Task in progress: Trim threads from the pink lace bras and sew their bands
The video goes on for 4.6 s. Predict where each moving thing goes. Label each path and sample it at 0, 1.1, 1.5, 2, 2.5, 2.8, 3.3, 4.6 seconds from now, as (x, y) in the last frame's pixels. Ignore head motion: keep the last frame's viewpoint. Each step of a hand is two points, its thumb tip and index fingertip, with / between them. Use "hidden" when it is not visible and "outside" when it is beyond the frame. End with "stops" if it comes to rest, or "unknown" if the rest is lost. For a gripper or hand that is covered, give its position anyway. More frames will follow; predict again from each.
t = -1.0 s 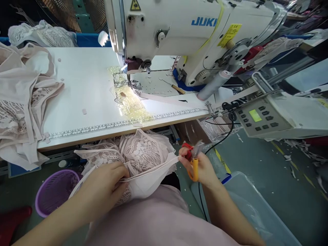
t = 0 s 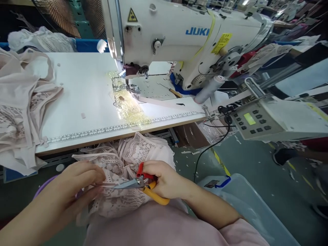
red and orange handled scissors: (143, 182) (158, 184) (159, 183) (165, 178) (151, 155) (152, 154) (153, 148) (168, 162)
pink lace bra: (117, 195) (121, 199) (121, 201) (133, 190) (135, 190) (135, 188) (136, 181) (139, 182)
left hand: (100, 186)/(105, 190) (100, 181)/(102, 172) (102, 181)/(105, 184) (120, 164)/(121, 159) (127, 159)/(125, 148) (134, 162)/(130, 165) (137, 154)/(134, 162) (145, 160)/(134, 166)
right hand: (146, 188)/(149, 188) (146, 185)/(155, 186) (146, 190)/(154, 187) (156, 195)/(157, 184) (131, 175)/(139, 163) (135, 171)/(140, 161) (135, 164)/(142, 154) (164, 174)/(175, 165)

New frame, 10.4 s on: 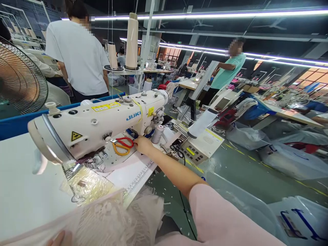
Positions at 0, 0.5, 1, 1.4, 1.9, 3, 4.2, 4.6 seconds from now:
pink lace bra: hidden (99, 244) (102, 245) outside outside outside stops
small flat metal blade: hidden hidden (125, 163) (59, 242) outside outside outside outside
right hand: (134, 148)/(135, 144) (135, 149)/(137, 146) (122, 166)/(122, 166) (62, 243)/outside (60, 245)/outside outside outside outside

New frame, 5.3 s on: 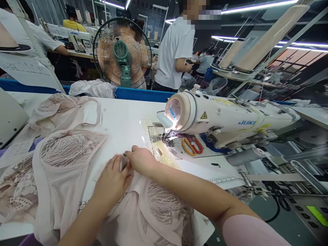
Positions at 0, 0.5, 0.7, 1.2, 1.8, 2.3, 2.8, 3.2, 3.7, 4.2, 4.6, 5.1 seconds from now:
pink lace bra: (156, 205) (157, 203) (158, 204) (160, 205) (163, 205) (163, 207) (163, 205) (164, 203) (164, 203) (163, 204) (162, 212) (162, 211)
small flat metal blade: (125, 154) (127, 156) (129, 156) (134, 158) (141, 159) (139, 160) (140, 159) (145, 161) (154, 163) (159, 165) (154, 166) (143, 164)
left hand: (129, 173)/(130, 162) (129, 174)/(129, 162) (129, 173)/(130, 161) (129, 173)/(131, 160) (132, 170)/(132, 163) (143, 177)/(143, 165) (144, 177)/(143, 166) (144, 177)/(145, 165) (143, 176)/(146, 164) (134, 173)/(134, 162) (149, 186)/(147, 170) (149, 185)/(148, 171)
right hand: (130, 161)/(128, 158) (134, 162)/(132, 160) (137, 162)/(135, 160) (142, 163)/(139, 162) (150, 168)/(145, 165) (145, 165)/(143, 162) (147, 166)/(145, 164) (154, 168)/(151, 166) (163, 171)/(158, 170) (162, 165)/(162, 172) (158, 168)/(157, 171) (149, 170)/(147, 168)

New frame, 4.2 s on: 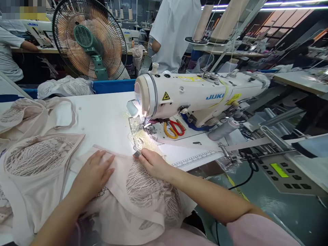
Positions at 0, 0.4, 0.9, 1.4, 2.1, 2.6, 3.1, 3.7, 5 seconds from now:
pink lace bra: (143, 190) (143, 197) (142, 196) (143, 195) (144, 195) (143, 195) (144, 193) (143, 191) (137, 194)
small flat metal blade: (136, 156) (132, 158) (123, 157) (125, 158) (132, 158) (125, 157) (131, 157) (138, 159) (132, 161)
left hand: (113, 168)/(114, 157) (130, 176)/(127, 162) (129, 176)/(128, 163) (129, 175)/(129, 162) (130, 176)/(129, 162) (130, 175)/(129, 162) (130, 175)/(129, 161) (130, 175)/(130, 162) (133, 175)/(133, 165)
right hand: (140, 155)/(141, 161) (136, 159)/(135, 162) (129, 161)/(127, 160) (130, 161)/(128, 160) (140, 161)/(139, 163) (129, 160)/(130, 160) (136, 160)/(136, 161) (145, 162)/(143, 164) (137, 163)/(136, 163)

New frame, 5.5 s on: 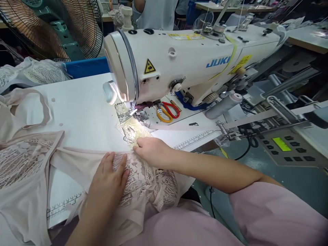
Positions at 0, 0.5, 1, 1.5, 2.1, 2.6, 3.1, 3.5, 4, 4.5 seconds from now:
pink lace bra: (131, 183) (131, 182) (132, 178) (127, 178) (126, 176) (127, 174) (127, 173) stops
small flat metal blade: (134, 150) (129, 151) (134, 147) (132, 149) (137, 148) (139, 146) (141, 147) (148, 144) (140, 146) (142, 146)
left hand: (125, 169)/(125, 156) (125, 169)/(124, 156) (125, 168)/(125, 156) (145, 168)/(137, 154) (145, 169)/(139, 153) (145, 167)/(139, 152) (145, 168)/(139, 152) (146, 167)/(140, 152) (150, 167)/(144, 153) (150, 166)/(146, 152)
right hand: (138, 152)/(139, 153) (135, 152)/(135, 153) (144, 149)/(140, 150) (139, 151)/(137, 151) (144, 149)/(145, 152) (147, 148)/(146, 150) (149, 147)/(149, 151) (157, 146)/(155, 150) (147, 148)/(148, 150) (149, 147)/(149, 149)

